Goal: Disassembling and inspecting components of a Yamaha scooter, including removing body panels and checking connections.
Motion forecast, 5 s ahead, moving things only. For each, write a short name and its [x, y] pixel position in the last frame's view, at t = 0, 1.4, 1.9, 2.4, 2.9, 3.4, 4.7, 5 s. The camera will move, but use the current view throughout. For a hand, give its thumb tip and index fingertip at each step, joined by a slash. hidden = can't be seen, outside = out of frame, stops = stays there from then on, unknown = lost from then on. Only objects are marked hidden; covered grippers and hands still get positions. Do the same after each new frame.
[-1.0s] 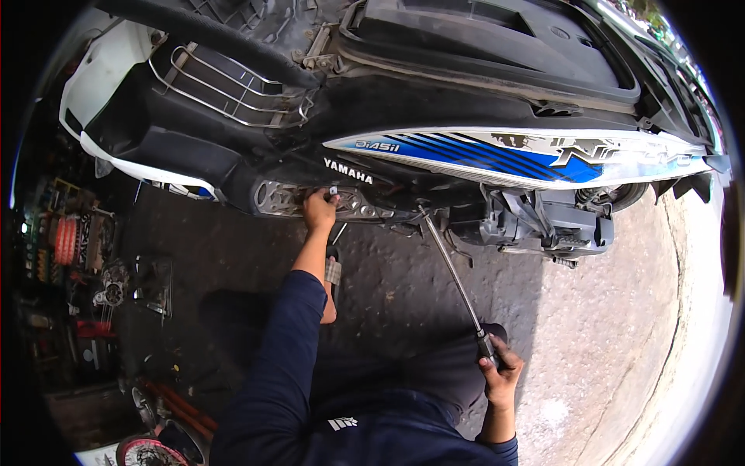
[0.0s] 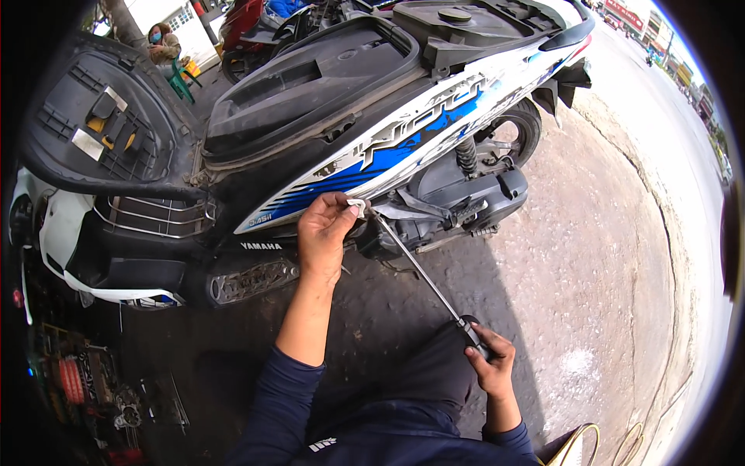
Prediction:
long screwdriver with black handle: [436, 291] [548, 280] [507, 290] [520, 296] stops
small white plastic bracket: [356, 206] [425, 252] [408, 323] [420, 303] [433, 310] [431, 308] [445, 78] [446, 74]
left hand: [354, 208]/[351, 200] [420, 245]/[425, 235] [410, 321]/[410, 319] [422, 302]/[422, 300] [431, 312]/[435, 308] [429, 305]/[433, 302] [435, 44]/[444, 19] [443, 27]/[428, 11]
right hand: [466, 350]/[472, 326] [512, 347]/[518, 327] [494, 307]/[503, 305] [460, 276]/[460, 270] [441, 313]/[440, 308] [436, 308]/[437, 305] [455, 79]/[451, 66] [451, 72]/[443, 59]

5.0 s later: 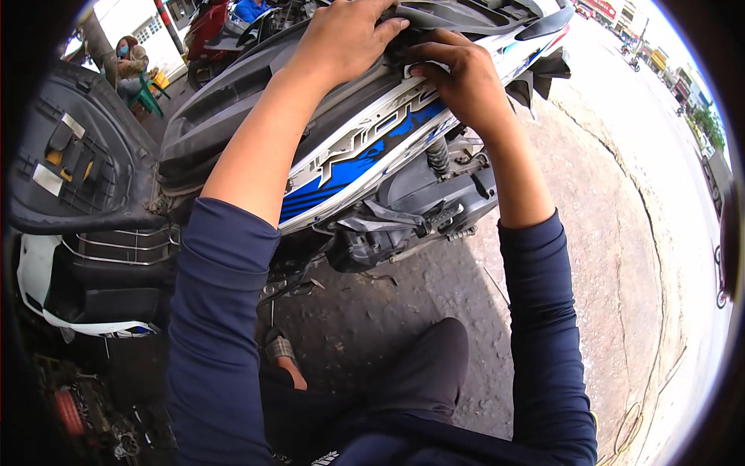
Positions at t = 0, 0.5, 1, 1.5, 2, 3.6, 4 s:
long screwdriver with black handle: [499, 290] [499, 290] [499, 290] [499, 290] [499, 290] [519, 295] [523, 370]
black plastic fuel tank cover: [442, 14] [429, 20] [428, 24] [430, 19] [420, 15] hidden [488, 59]
left hand: [407, 19]/[392, 3] [400, 47]/[407, 24] [403, 55]/[403, 38] [413, 55]/[419, 23] [403, 46]/[412, 27] [232, 374]/[236, 373] [218, 405]/[219, 399]
right hand: [418, 69]/[409, 55] [426, 66]/[443, 52] [444, 64]/[455, 52] [451, 54]/[435, 32] [454, 47]/[434, 34] [521, 315]/[529, 307] [499, 389]/[499, 400]

